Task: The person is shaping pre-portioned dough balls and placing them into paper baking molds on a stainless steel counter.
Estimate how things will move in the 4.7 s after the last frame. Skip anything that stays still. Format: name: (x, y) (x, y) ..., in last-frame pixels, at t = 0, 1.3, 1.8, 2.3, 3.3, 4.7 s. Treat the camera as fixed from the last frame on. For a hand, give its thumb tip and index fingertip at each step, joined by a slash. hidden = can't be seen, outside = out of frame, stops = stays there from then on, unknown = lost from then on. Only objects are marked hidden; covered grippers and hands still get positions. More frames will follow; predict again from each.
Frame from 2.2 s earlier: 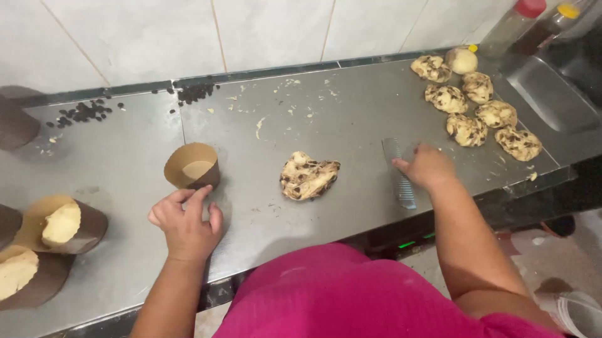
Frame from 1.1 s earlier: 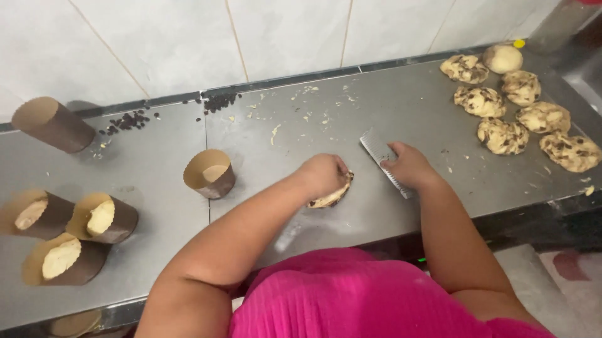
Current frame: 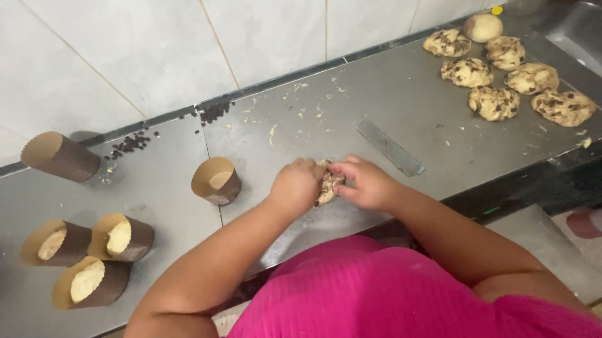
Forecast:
ribbed translucent dough scraper: (390, 148) (390, 148) (390, 148) (390, 148) (364, 144) (334, 181)
chocolate chip dough ball: (326, 183) (318, 178) (315, 185) (305, 179) (310, 199) (325, 197)
left hand: (319, 182)/(316, 180) (317, 165)/(316, 159) (307, 185)/(306, 165) (305, 158)/(303, 156) (322, 247)/(323, 226) (333, 226)/(322, 179)
right hand: (334, 188)/(330, 169) (322, 163)/(324, 153) (349, 187)/(347, 167) (305, 189)/(305, 185) (376, 153)/(378, 144) (353, 203)/(357, 201)

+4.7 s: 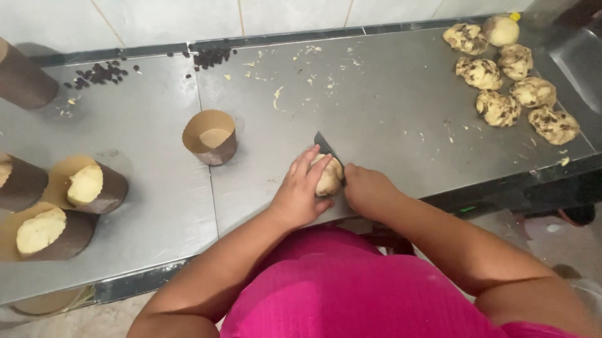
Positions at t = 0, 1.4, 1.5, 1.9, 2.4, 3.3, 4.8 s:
ribbed translucent dough scraper: (335, 160) (386, 136) (384, 138) (381, 138) (331, 128) (320, 113) (285, 144)
chocolate chip dough ball: (326, 175) (307, 132) (305, 132) (319, 138) (318, 149) (315, 162) (295, 172)
left hand: (330, 205)/(329, 156) (311, 133)/(295, 107) (312, 138)/(291, 109) (331, 146)/(316, 133) (305, 135)/(291, 119) (316, 144)/(306, 114) (311, 197)/(301, 150)
right hand: (351, 185)/(354, 184) (392, 149)/(393, 153) (392, 148)/(392, 152) (387, 151)/(389, 154) (345, 146)/(339, 128) (344, 117)/(336, 111) (306, 173)/(307, 174)

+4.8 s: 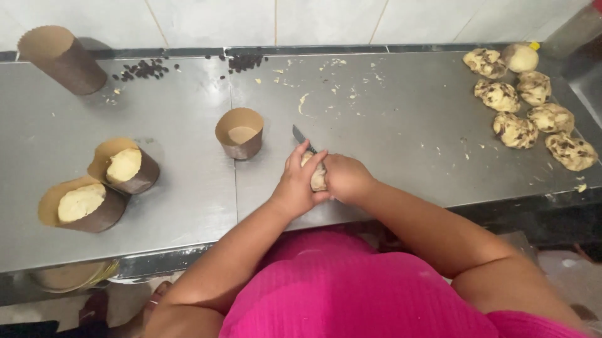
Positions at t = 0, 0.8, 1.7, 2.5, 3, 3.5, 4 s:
ribbed translucent dough scraper: (309, 146) (289, 177) (338, 158) (315, 146) (364, 145) stops
chocolate chip dough ball: (316, 173) (322, 165) (337, 177) (284, 175) (270, 167) (295, 142) (234, 130)
brown paper baking mold: (240, 133) (240, 133) (240, 133) (240, 133) (240, 133) (242, 130) (247, 156)
left hand: (329, 198)/(324, 152) (281, 195)/(267, 181) (296, 201)/(291, 183) (293, 177)/(287, 155) (280, 156)/(267, 157) (255, 150)/(235, 120) (235, 174)/(239, 173)
right hand: (326, 175)/(327, 177) (291, 151)/(287, 152) (358, 173)/(360, 179) (323, 154)/(325, 145) (319, 169)/(313, 135) (300, 128)/(286, 133) (242, 154)/(220, 111)

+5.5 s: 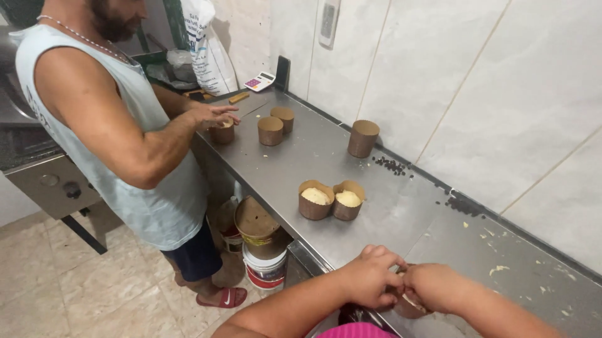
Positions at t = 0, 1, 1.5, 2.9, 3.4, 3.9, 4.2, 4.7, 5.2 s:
chocolate chip dough ball: (411, 296) (385, 269) (282, 150) hidden hidden hidden hidden hidden hidden
chocolate chip dough ball: outside outside outside outside outside outside outside (476, 321) (476, 321)
brown paper baking mold: (411, 299) (384, 279) (280, 160) hidden hidden (263, 180) stops
brown paper baking mold: (270, 131) (270, 131) (270, 131) (455, 268) (463, 223) stops
left hand: (393, 302)/(400, 291) (364, 273)/(373, 270) (271, 170)/(273, 166) (431, 267)/(434, 284) unknown
right hand: (413, 297)/(415, 299) outside/(429, 337) outside outside outside outside outside (513, 328)/(546, 323) outside

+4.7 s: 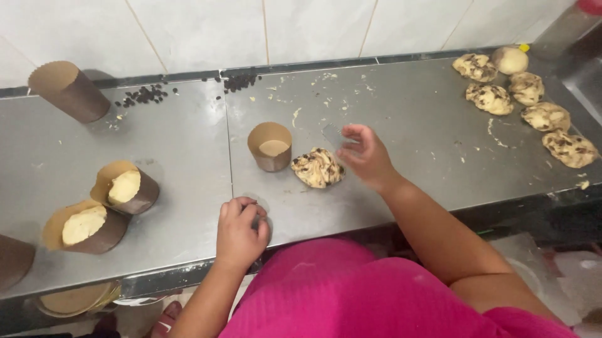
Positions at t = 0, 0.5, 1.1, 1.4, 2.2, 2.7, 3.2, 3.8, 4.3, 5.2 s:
ribbed translucent dough scraper: (342, 146) (352, 152) (289, 169) (305, 172) (291, 157) (301, 131) (300, 170) (315, 151) (335, 119) (332, 161)
chocolate chip dough ball: (318, 168) (318, 168) (318, 168) (325, 171) (299, 184) (305, 172) (319, 169) (313, 175) (314, 182) (328, 180)
left hand: (262, 220)/(262, 218) (275, 171)/(273, 147) (244, 165)/(239, 163) (254, 170)/(251, 171) (306, 210)/(307, 159) (277, 160)/(258, 140) (249, 166)/(241, 165) (307, 203)/(304, 169) (331, 202)/(307, 150) (273, 191)/(259, 181)
right hand: (336, 153)/(348, 129) (355, 172)/(368, 150) (294, 146)/(287, 152) (311, 150)/(311, 151) (301, 179)/(307, 176) (322, 122)/(318, 125) (325, 149)/(325, 154) (327, 175)/(333, 175) (350, 137)/(345, 137) (357, 176)/(361, 181)

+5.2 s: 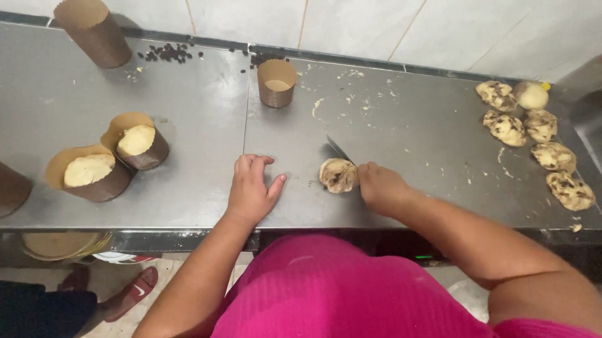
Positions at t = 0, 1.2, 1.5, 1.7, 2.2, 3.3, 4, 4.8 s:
ribbed translucent dough scraper: (344, 158) (293, 171) (331, 159) (327, 156) (317, 145) (320, 164) (289, 162) (391, 158)
chocolate chip dough ball: (338, 176) (311, 178) (327, 180) (316, 180) (309, 187) (310, 184) (271, 179) (284, 35)
left hand: (283, 176)/(271, 163) (254, 166)/(234, 155) (269, 169)/(254, 158) (290, 193)/(285, 162) (323, 214)/(312, 161) (279, 191)/(271, 165) (257, 162)/(274, 153) (294, 65)/(281, 31)
right hand: (366, 177)/(368, 183) (313, 147)/(313, 153) (357, 177)/(360, 182) (336, 179)/(341, 181) (337, 160)/(341, 155) (336, 193)/(340, 193) (300, 182)/(311, 184) (391, 174)/(395, 174)

